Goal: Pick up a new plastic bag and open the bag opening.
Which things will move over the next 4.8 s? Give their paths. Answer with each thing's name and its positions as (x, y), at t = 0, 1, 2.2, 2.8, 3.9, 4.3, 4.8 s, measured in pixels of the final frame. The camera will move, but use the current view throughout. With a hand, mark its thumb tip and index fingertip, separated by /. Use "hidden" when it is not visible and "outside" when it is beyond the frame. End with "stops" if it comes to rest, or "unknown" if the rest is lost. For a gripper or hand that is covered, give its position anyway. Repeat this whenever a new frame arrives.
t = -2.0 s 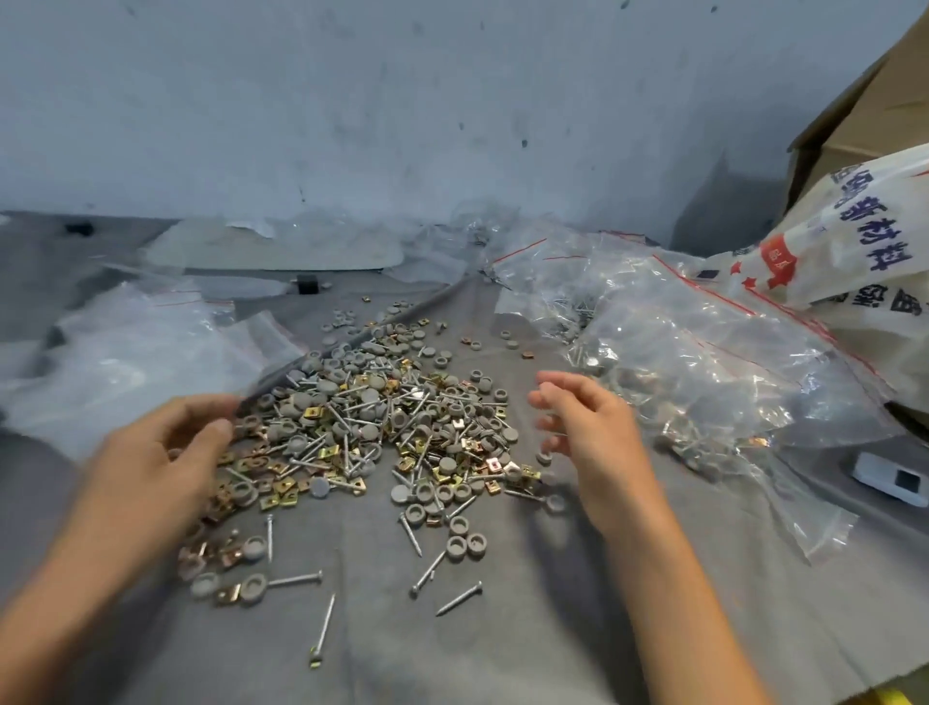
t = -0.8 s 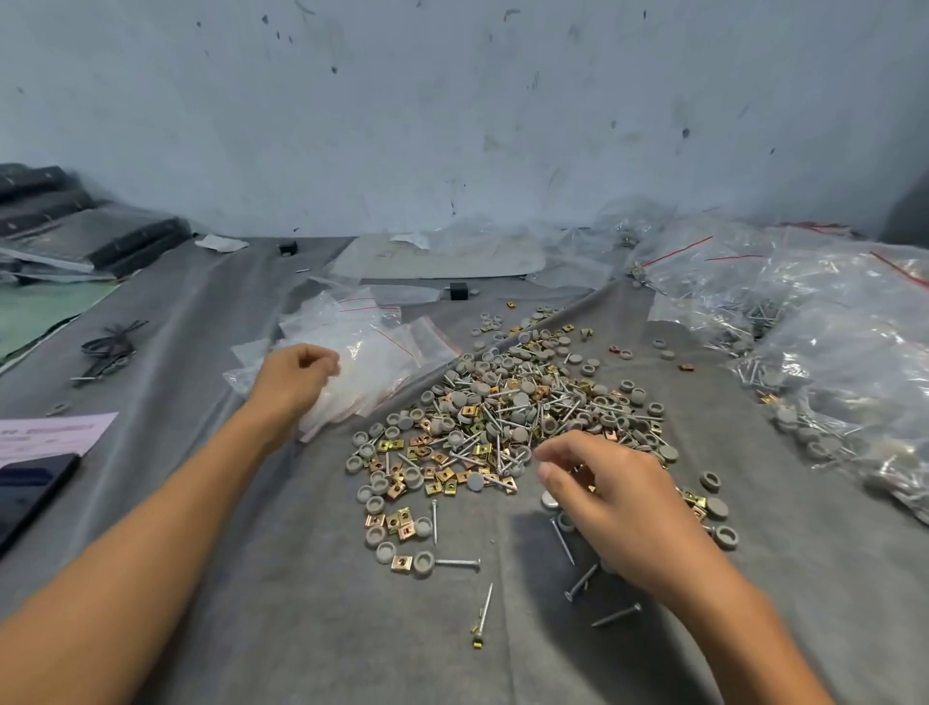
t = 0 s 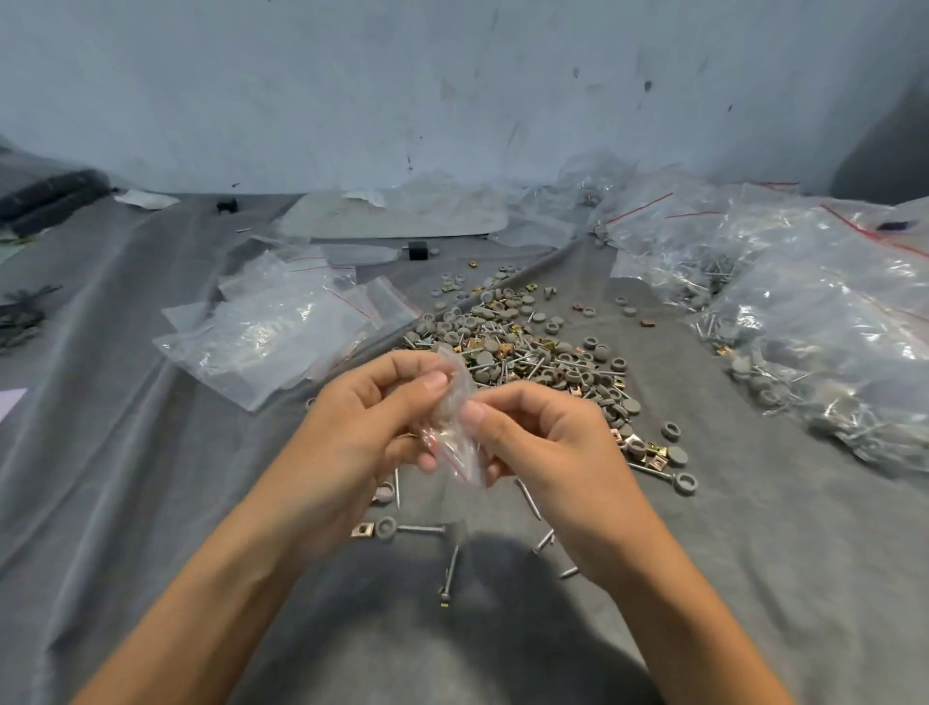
clear zip bag with red stripe: (451, 419) (488, 379) (519, 385) (534, 385) (517, 410) (527, 427) (532, 417)
left hand: (463, 386)/(465, 381) (401, 368)/(381, 377) (432, 396)/(436, 410) (450, 445)/(437, 439) (402, 389)/(410, 386) (402, 390)/(423, 411) (448, 413)/(466, 412)
right hand: (462, 416)/(455, 423) (575, 347)/(570, 367) (594, 355)/(593, 375) (615, 345)/(616, 369) (571, 381)/(580, 379) (565, 394)/(576, 389) (588, 390)/(604, 371)

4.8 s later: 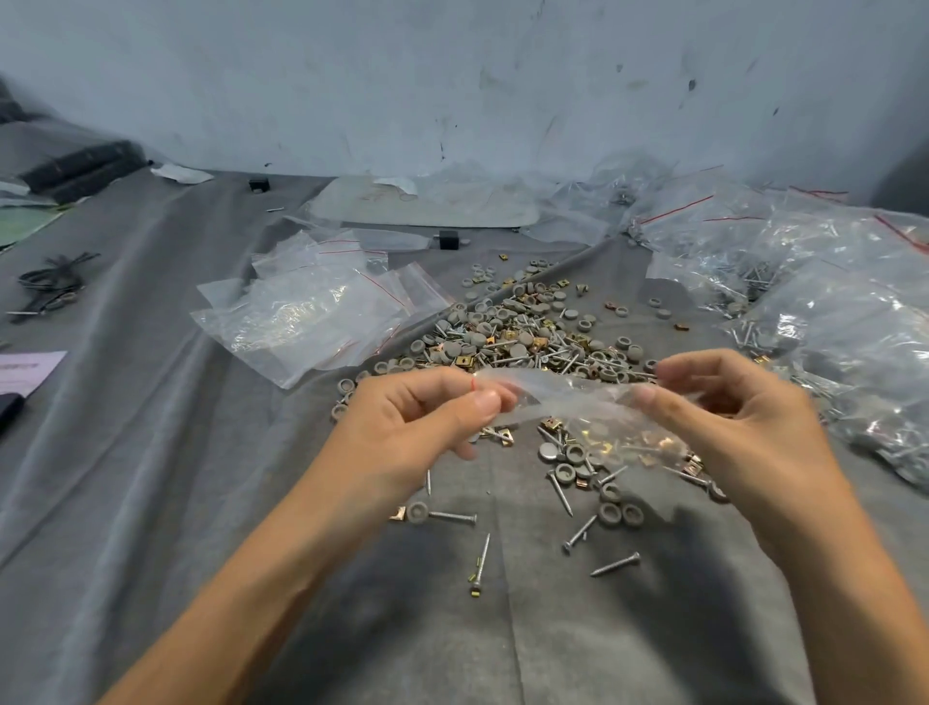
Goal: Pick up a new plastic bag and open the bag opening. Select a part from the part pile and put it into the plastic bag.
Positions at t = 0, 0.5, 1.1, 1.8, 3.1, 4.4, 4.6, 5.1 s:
clear zip bag with red stripe: (581, 411) (583, 495) (578, 493) (578, 420) (577, 478) (578, 484) (579, 470) (578, 474)
left hand: (498, 401)/(515, 401) (565, 496)/(551, 514) (555, 496)/(540, 472) (558, 457)/(536, 407) (487, 428)/(481, 429) (517, 438)/(511, 435) (430, 378)/(435, 375) (460, 405)/(460, 387)
right hand: (639, 388)/(653, 370) (574, 460)/(524, 465) (547, 466)/(554, 457) (617, 374)/(610, 328) (562, 454)/(556, 417) (549, 448)/(541, 416) (566, 433)/(559, 405) (561, 438)/(554, 408)

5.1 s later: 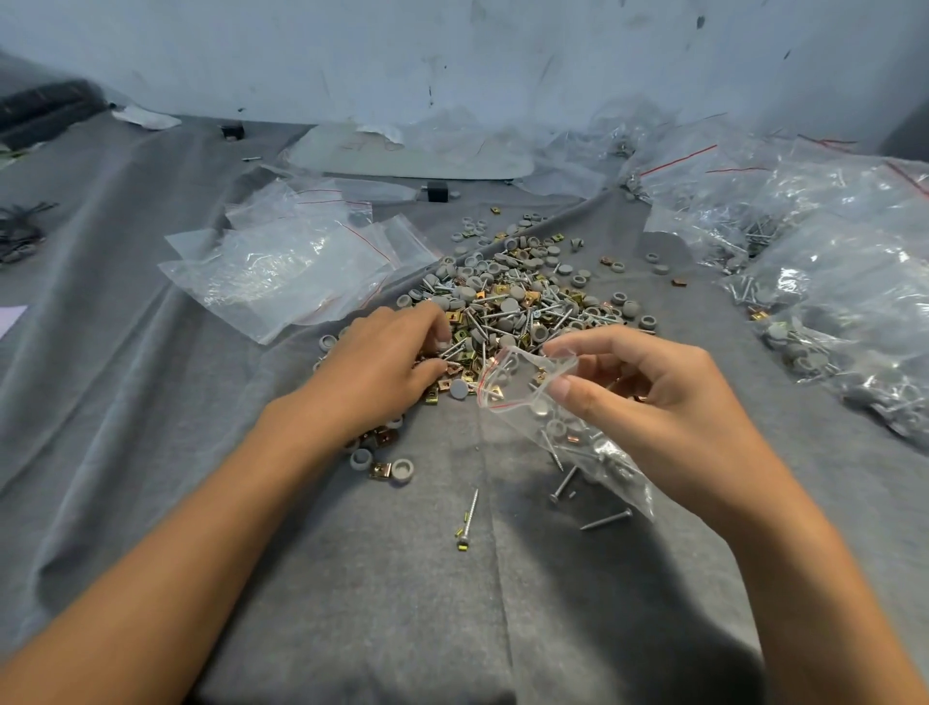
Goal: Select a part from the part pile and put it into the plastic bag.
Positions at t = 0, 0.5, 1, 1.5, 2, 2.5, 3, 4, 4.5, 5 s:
clear zip bag with red stripe: (569, 426) (566, 424) (564, 424) (562, 425) (563, 430) (566, 427) (575, 417) (591, 384) (655, 326) (626, 340)
left hand: (448, 360)/(448, 342) (449, 351)/(425, 353) (434, 385)/(418, 389) (463, 375)/(446, 383) (491, 374)/(487, 376) (511, 363)/(516, 354) (494, 539)/(497, 471) (418, 350)/(418, 346) (589, 432)/(588, 390) (494, 419)/(510, 406)
right hand: (552, 390)/(546, 358) (551, 390)/(545, 359) (553, 391)/(544, 360) (542, 389)/(536, 358) (538, 392)/(530, 361) (550, 389)/(541, 359) (563, 379)/(557, 349) (608, 337)/(602, 313) (701, 288)/(704, 261) (663, 303)/(661, 280)

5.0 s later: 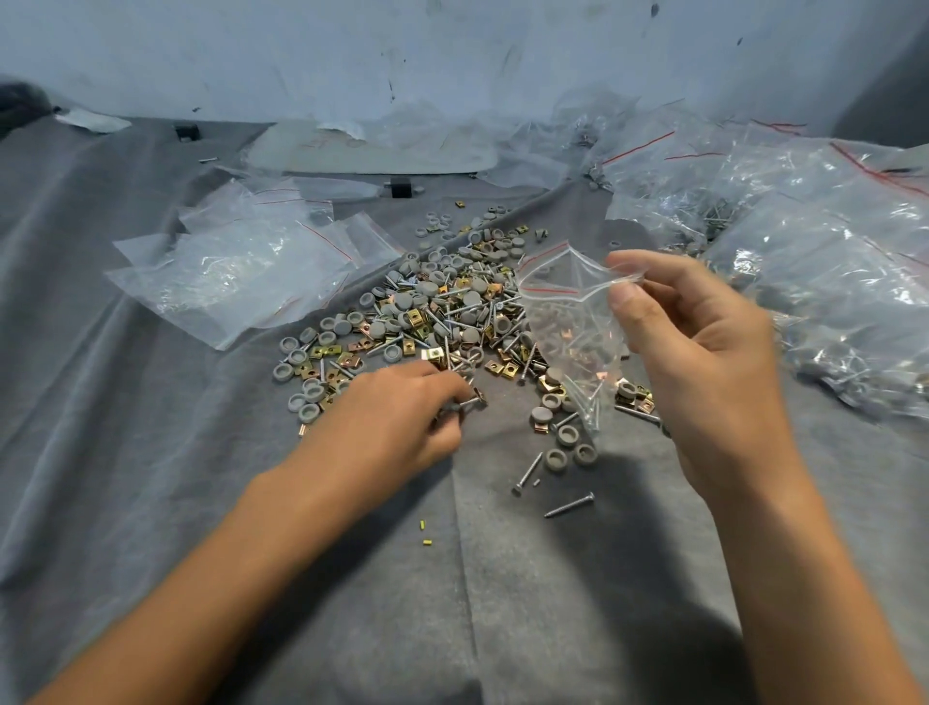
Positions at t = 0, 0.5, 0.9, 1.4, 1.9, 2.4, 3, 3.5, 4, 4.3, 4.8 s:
clear zip bag with red stripe: (578, 327) (547, 343) (523, 382) (500, 394) (518, 383) (517, 385) (514, 386) (506, 392) (496, 401) stops
left hand: (458, 413)/(474, 399) (410, 399)/(433, 382) (395, 358)/(397, 352) (438, 379)/(463, 346) (422, 390)/(443, 381) (425, 388)/(429, 383) (361, 400)/(363, 396) (395, 451)/(387, 440) (350, 376)/(352, 373) (340, 469)/(333, 429) (343, 461)/(327, 445)
right hand: (611, 288)/(607, 266) (577, 309)/(567, 283) (529, 347)/(512, 321) (502, 367)/(482, 339) (530, 344)/(512, 320) (524, 351)/(507, 324) (523, 351)/(506, 325) (511, 365)/(494, 337) (505, 379)/(484, 352) stops

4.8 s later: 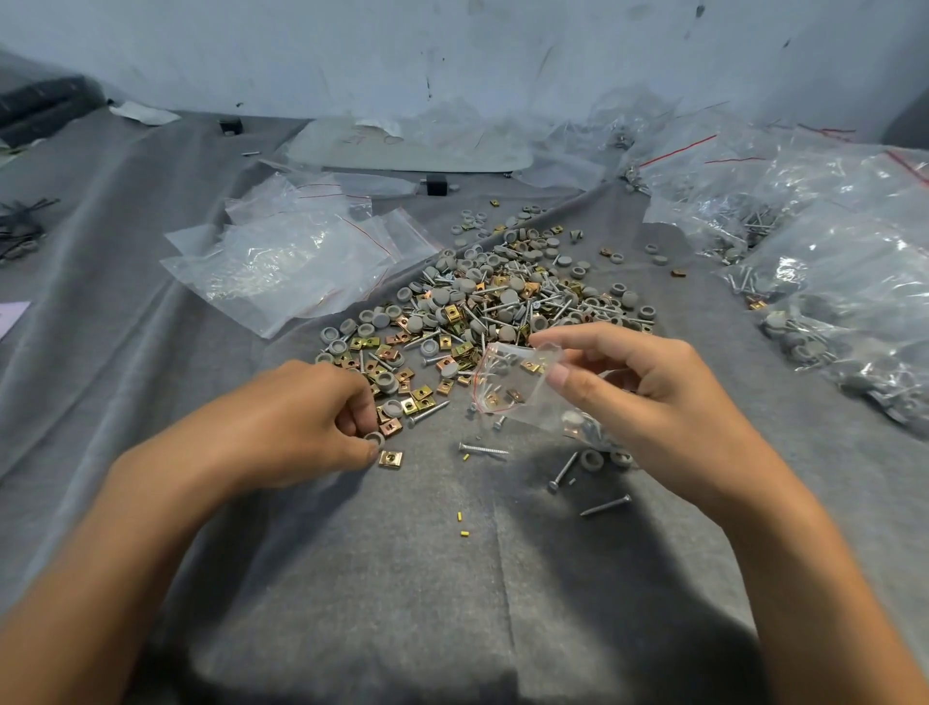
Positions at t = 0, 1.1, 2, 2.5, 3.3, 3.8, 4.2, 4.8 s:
clear zip bag with red stripe: (541, 398) (538, 403) (666, 334) (652, 345) (564, 389) (648, 336) (650, 333) (614, 344)
left hand: (382, 450)/(367, 434) (506, 389)/(488, 384) (439, 362)/(446, 360) (497, 399)/(504, 385) (538, 369)/(515, 364) (558, 365)/(551, 354) (571, 361)/(554, 338) (482, 400)/(469, 396)
right hand: (550, 373)/(530, 346) (542, 380)/(523, 352) (730, 276)/(705, 263) (705, 281)/(676, 269) (571, 340)/(536, 333) (717, 272)/(687, 253) (714, 269)/(683, 251) (659, 284)/(629, 268)

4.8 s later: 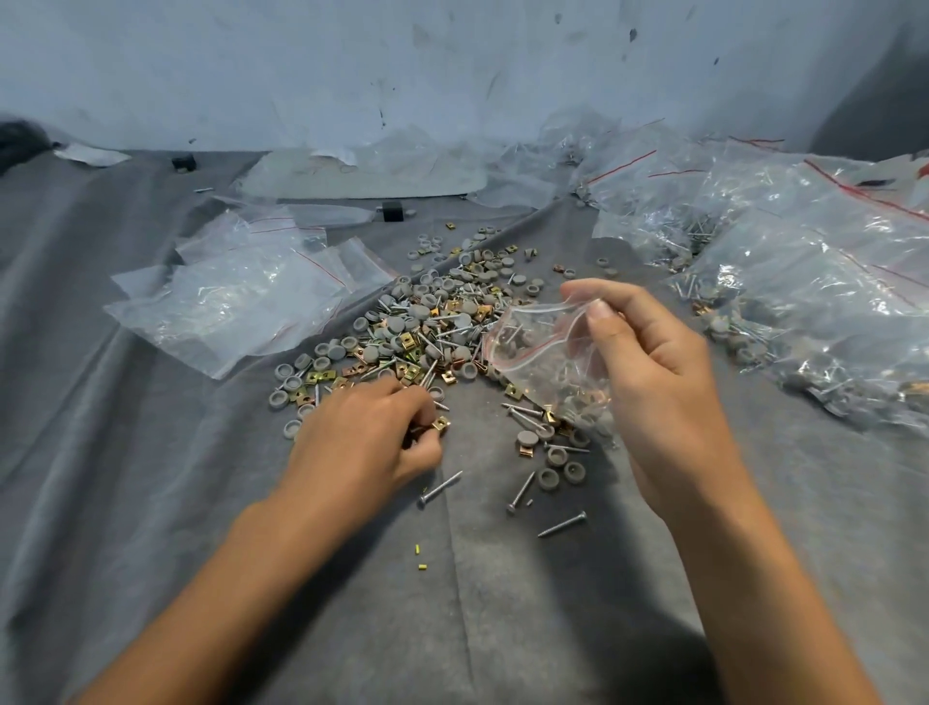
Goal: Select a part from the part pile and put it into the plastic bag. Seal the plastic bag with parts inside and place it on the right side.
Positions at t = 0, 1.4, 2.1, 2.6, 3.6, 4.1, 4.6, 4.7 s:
clear zip bag with red stripe: (555, 366) (483, 405) (485, 397) (488, 399) (490, 414) (447, 416) (428, 419) (433, 423)
left hand: (437, 427)/(426, 424) (442, 385)/(436, 384) (429, 384)/(435, 374) (421, 420)/(418, 424) (482, 406)/(487, 369) (425, 346)/(430, 351) (413, 336)/(420, 334) (426, 343)/(434, 343)
right hand: (592, 306)/(561, 293) (507, 359)/(471, 352) (517, 350)/(483, 343) (520, 353)/(482, 343) (534, 333)/(494, 315) (495, 353)/(479, 354) (467, 367)/(475, 319) (457, 364)/(467, 321)

